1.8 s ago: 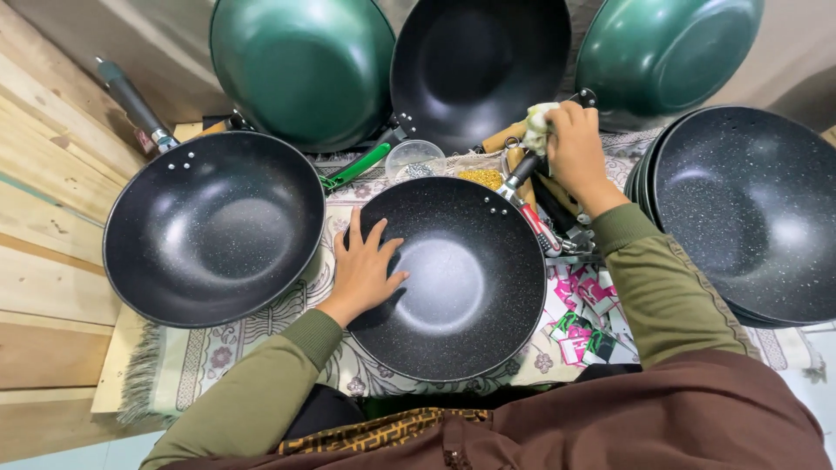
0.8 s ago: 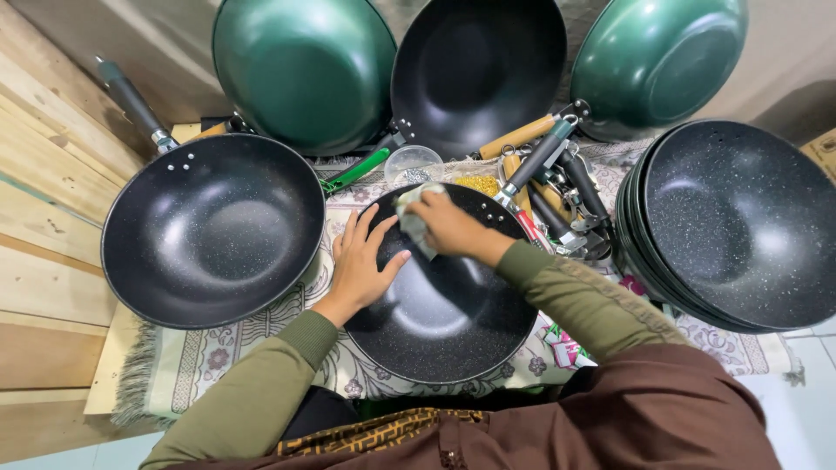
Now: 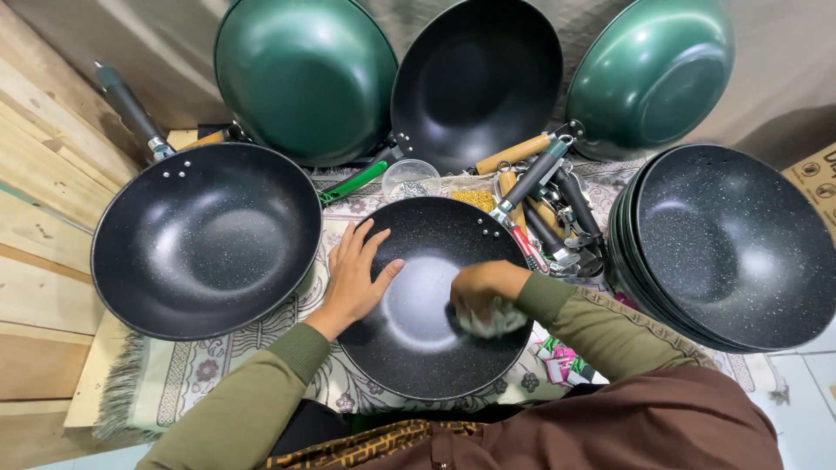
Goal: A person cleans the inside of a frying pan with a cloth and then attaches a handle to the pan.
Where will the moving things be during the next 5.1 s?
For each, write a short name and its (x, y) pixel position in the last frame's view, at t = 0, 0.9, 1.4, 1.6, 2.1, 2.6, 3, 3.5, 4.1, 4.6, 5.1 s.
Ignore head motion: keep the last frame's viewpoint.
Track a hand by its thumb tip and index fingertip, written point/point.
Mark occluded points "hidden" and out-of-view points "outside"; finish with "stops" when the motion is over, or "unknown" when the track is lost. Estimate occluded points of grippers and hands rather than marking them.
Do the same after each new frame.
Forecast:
speckled wok with green exterior and handle: (432, 298) (432, 298) (432, 298) (432, 298) (432, 298) (430, 296) (428, 296) (425, 310) (470, 257) (472, 273) (461, 275)
pale cleaning cloth: (490, 317) (477, 345) (466, 223) (483, 217) (539, 148) (558, 152) (550, 162) (536, 156) (577, 111) (533, 126) (490, 143)
left hand: (403, 262)/(389, 234) (400, 264)/(387, 239) (398, 265)/(386, 240) (398, 266)/(386, 241) (398, 267)/(386, 242) (400, 275)/(388, 240) (392, 275)/(383, 244) (403, 286)/(400, 256) (471, 325)/(476, 328) (421, 292)/(403, 320) (420, 293)/(402, 316)
right hand: (480, 325)/(460, 316) (473, 358)/(444, 355) (474, 233)/(466, 225) (493, 227)/(477, 214) (559, 162)/(557, 143) (522, 153)/(571, 157) (531, 144)/(554, 141) (512, 148)/(515, 141) (535, 90)/(543, 101) (491, 132)/(531, 93) (487, 167)/(536, 96)

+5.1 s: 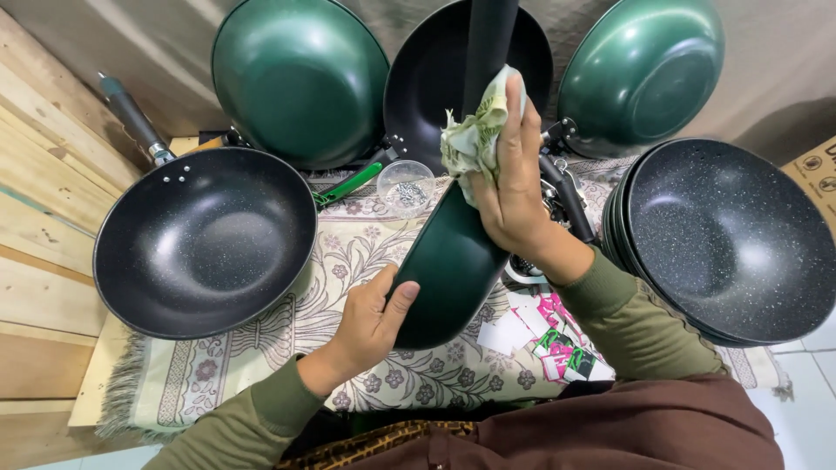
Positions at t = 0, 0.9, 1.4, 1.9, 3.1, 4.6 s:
speckled wok with green exterior and handle: (448, 265) (455, 265) (429, 253) (420, 236) (438, 239) (430, 247)
pale cleaning cloth: (475, 137) (507, 113) (467, 148) (482, 140) (485, 146) (474, 161)
left hand: (411, 286)/(395, 309) (433, 311)/(425, 302) (419, 283)/(407, 276) (410, 267)/(401, 255) (430, 284)/(416, 279) (419, 286)/(408, 276)
right hand: (474, 161)/(516, 90) (500, 128)/(529, 75) (480, 169)/(467, 148) (483, 152)/(492, 105) (492, 130)/(478, 121) (457, 164)/(456, 132)

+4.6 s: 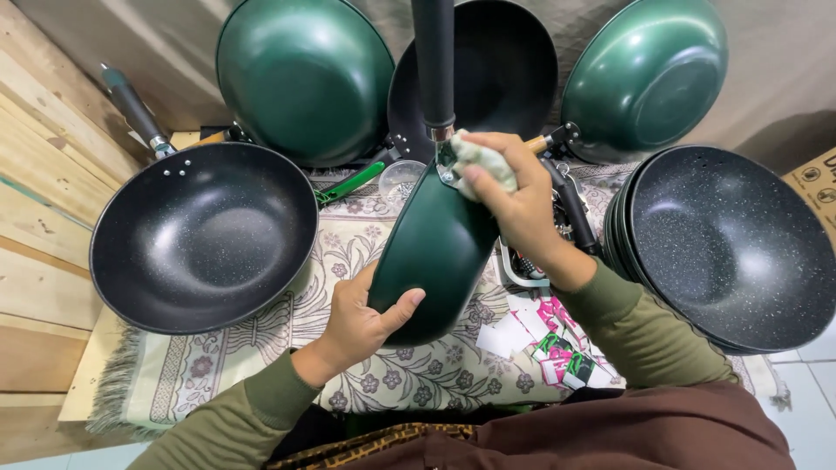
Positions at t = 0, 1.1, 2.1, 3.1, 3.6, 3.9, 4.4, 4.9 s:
speckled wok with green exterior and handle: (434, 252) (418, 239) (420, 234) (401, 232) (403, 228) (418, 233) (433, 245) (426, 254)
pale cleaning cloth: (481, 166) (473, 181) (487, 227) (438, 171) (452, 265) (437, 262) (491, 162) (443, 222)
left hand: (423, 291)/(412, 282) (409, 273)/(397, 264) (407, 274)/(397, 259) (351, 266)/(370, 291) (352, 257)/(368, 284) (368, 273)/(378, 300) (390, 280)/(401, 309) (383, 281)/(395, 304)
right hand: (463, 168)/(463, 136) (473, 188)/(463, 160) (480, 175)/(479, 179) (466, 194)/(447, 159) (435, 332)/(450, 253) (436, 323)/(399, 301) (505, 148)/(493, 124) (423, 256)/(393, 237)

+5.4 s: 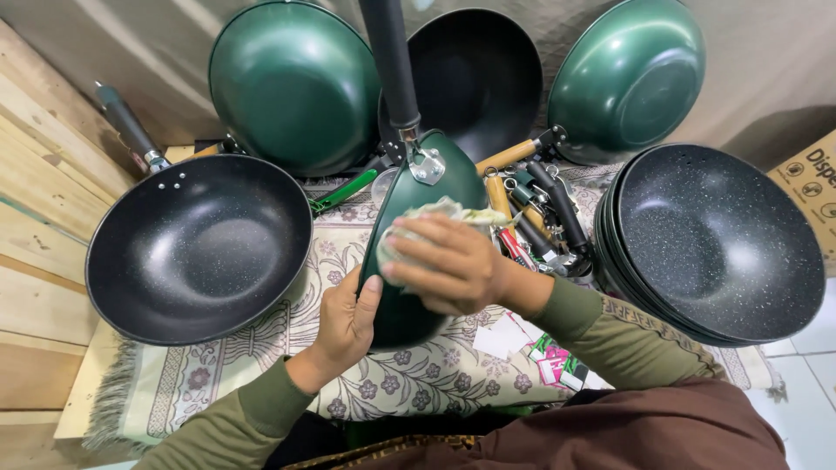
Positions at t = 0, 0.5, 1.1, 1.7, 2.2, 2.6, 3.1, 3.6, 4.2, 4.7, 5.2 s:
speckled wok with green exterior and handle: (418, 242) (419, 238) (415, 230) (397, 227) (399, 224) (404, 228) (431, 247) (425, 253) (410, 253) (410, 238) (405, 233)
pale cleaning cloth: (431, 232) (480, 243) (471, 171) (420, 250) (466, 232) (461, 292) stops
left hand: (367, 278)/(387, 297) (368, 275)/(387, 296) (368, 274)/(387, 298) (345, 245)/(372, 273) (347, 245)/(378, 265) (359, 254)/(391, 274) (423, 320)/(439, 314) (447, 348)/(460, 304) (395, 223)/(352, 167) (334, 194)/(336, 186) (311, 210)/(311, 204)
right hand: (418, 290)/(379, 270) (467, 188)/(457, 190) (467, 200)/(458, 167) (415, 303)/(389, 286) (465, 246)/(469, 192) (473, 224)/(471, 194) (395, 283)/(441, 177) (440, 284)/(456, 192) (474, 262)/(406, 226) (498, 219)/(462, 176) (499, 272)/(486, 251)

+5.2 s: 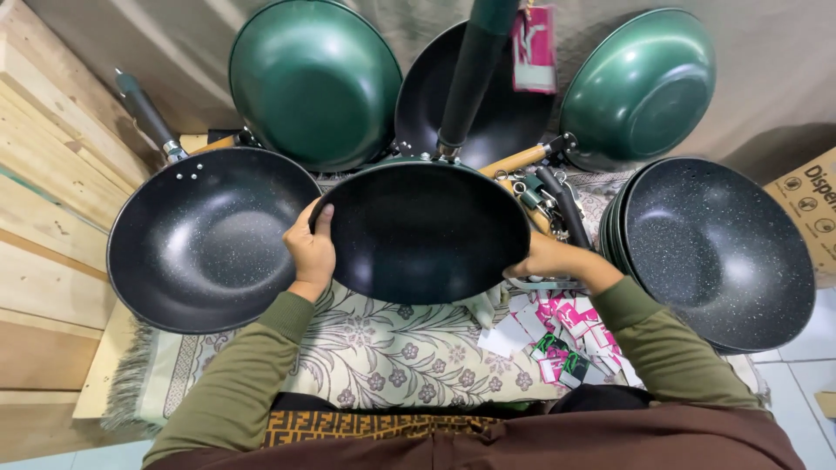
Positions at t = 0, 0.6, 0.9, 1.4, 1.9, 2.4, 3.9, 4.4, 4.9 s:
speckled wok with green exterior and handle: (421, 231) (365, 177) (295, 188) (208, 215) (211, 238) (221, 246) (194, 238) stops
speckled wok without handle: (718, 253) (718, 253) (718, 253) (718, 253) (718, 253) (718, 253) (718, 253) (692, 265) (688, 253)
left hand: (327, 203)/(327, 197) (252, 187)/(253, 187) (175, 209)/(149, 183) (77, 244)/(58, 208) (91, 260)/(75, 236) (110, 264)/(91, 248) (558, 224)/(563, 212) (642, 229)/(619, 225) (612, 221)/(606, 220)
right hand: (506, 272)/(493, 251) (465, 207)/(474, 156) (401, 203)/(408, 151) (323, 211)/(324, 166) (311, 219)/(306, 188) (311, 219)/(310, 191) (651, 185)/(653, 167) (775, 274)/(802, 260) (787, 264)/(800, 260)

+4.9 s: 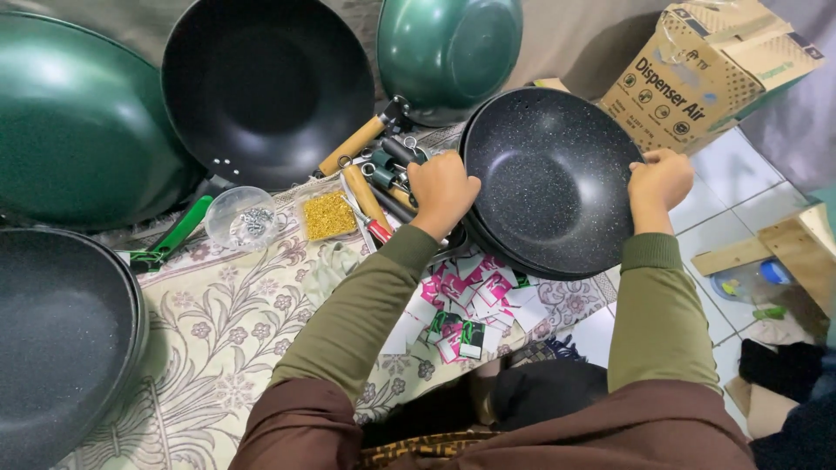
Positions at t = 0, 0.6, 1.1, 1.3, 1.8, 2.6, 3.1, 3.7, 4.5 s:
speckled wok without handle: (553, 181) (554, 131) (303, 262) (281, 308) (276, 329) (265, 355) (262, 361) (253, 369) (253, 369)
left hand: (462, 180)/(456, 181) (418, 145)/(399, 149) (150, 244)/(140, 240) (139, 252)/(143, 254) (167, 266)/(168, 270) (208, 263)/(208, 252) (250, 272)/(247, 238) (334, 237)/(332, 222) (401, 235)/(396, 231)
right hand: (636, 165)/(645, 158) (669, 109)/(683, 99) (414, 237)/(413, 236) (381, 280)/(392, 289) (371, 309)/(390, 313) (362, 299)/(367, 285) (357, 287)/(364, 283) (384, 211)/(385, 207) (404, 225)/(407, 228)

